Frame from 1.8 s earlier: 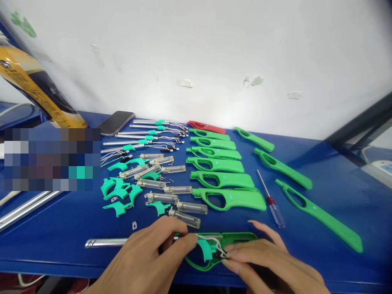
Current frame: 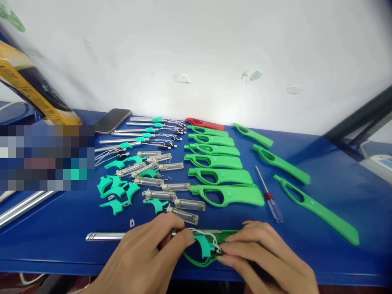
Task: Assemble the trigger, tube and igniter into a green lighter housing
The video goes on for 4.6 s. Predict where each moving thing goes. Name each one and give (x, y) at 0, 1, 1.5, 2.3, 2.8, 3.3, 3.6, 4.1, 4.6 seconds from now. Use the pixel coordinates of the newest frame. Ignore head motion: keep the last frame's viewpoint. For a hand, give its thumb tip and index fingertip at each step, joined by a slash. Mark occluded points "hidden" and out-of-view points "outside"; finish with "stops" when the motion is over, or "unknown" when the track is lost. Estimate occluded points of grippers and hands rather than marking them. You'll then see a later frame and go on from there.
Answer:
left hand: (172, 232)/(193, 238) (175, 242)/(196, 235) (182, 242)/(196, 240) (165, 235)/(191, 229) (162, 236)/(196, 228) (160, 237)/(193, 236) (169, 230)/(195, 237) (169, 233)/(193, 233) (172, 233)/(195, 234)

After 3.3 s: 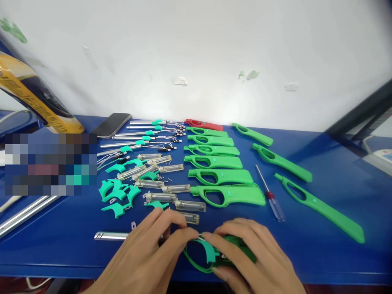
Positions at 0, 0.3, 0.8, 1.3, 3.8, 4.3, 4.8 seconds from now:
open green lighter housing with metal tube: (222, 251) (223, 251) (224, 254) (225, 255) hidden (211, 256) (211, 256)
clear plastic gas tank: (187, 217) (187, 217) (187, 217) (187, 217) (187, 217) (183, 217) (188, 202)
small metal valve lever: (134, 225) (134, 225) (134, 225) (134, 225) (131, 226) (136, 224) (142, 202)
left hand: (162, 238)/(194, 237) (170, 232)/(196, 238) (170, 235)/(194, 234) (173, 235)/(196, 235) (127, 217)/(139, 212) (130, 209)/(141, 224) (138, 196)/(144, 207)

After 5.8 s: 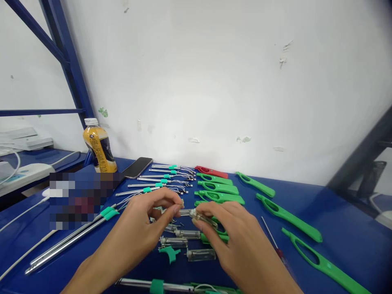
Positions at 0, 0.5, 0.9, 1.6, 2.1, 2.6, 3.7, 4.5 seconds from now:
open green lighter housing with metal tube: (222, 291) (222, 291) hidden hidden hidden hidden outside outside
clear plastic gas tank: (205, 217) (202, 218) (200, 219) (193, 226) (192, 227) (196, 226) (264, 283) (260, 284)
small metal valve lever: (182, 207) (185, 208) (185, 210) (181, 218) (179, 222) (183, 224) (240, 276) (237, 281)
left hand: (183, 202)/(182, 212) (187, 204)/(190, 211) (190, 204)/(185, 213) (194, 205)/(174, 224) (184, 206)/(158, 233) (184, 222)/(160, 239) (223, 283)/outside (220, 274)/(229, 285)
right hand: (198, 215)/(195, 218) (199, 216)/(192, 217) (197, 221)/(191, 219) (198, 221)/(190, 227) (202, 223)/(184, 219) (204, 222)/(186, 225) (263, 289)/(247, 287) (257, 272)/(247, 287)

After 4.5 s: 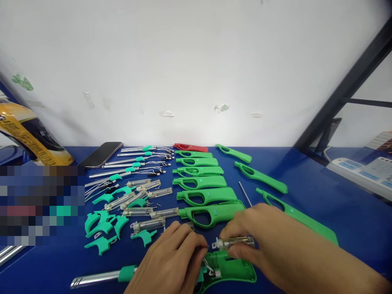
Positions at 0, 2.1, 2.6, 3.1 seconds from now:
clear plastic gas tank: (235, 243) hidden (234, 249) (233, 252)
small metal valve lever: (215, 245) hidden (213, 252) (212, 254)

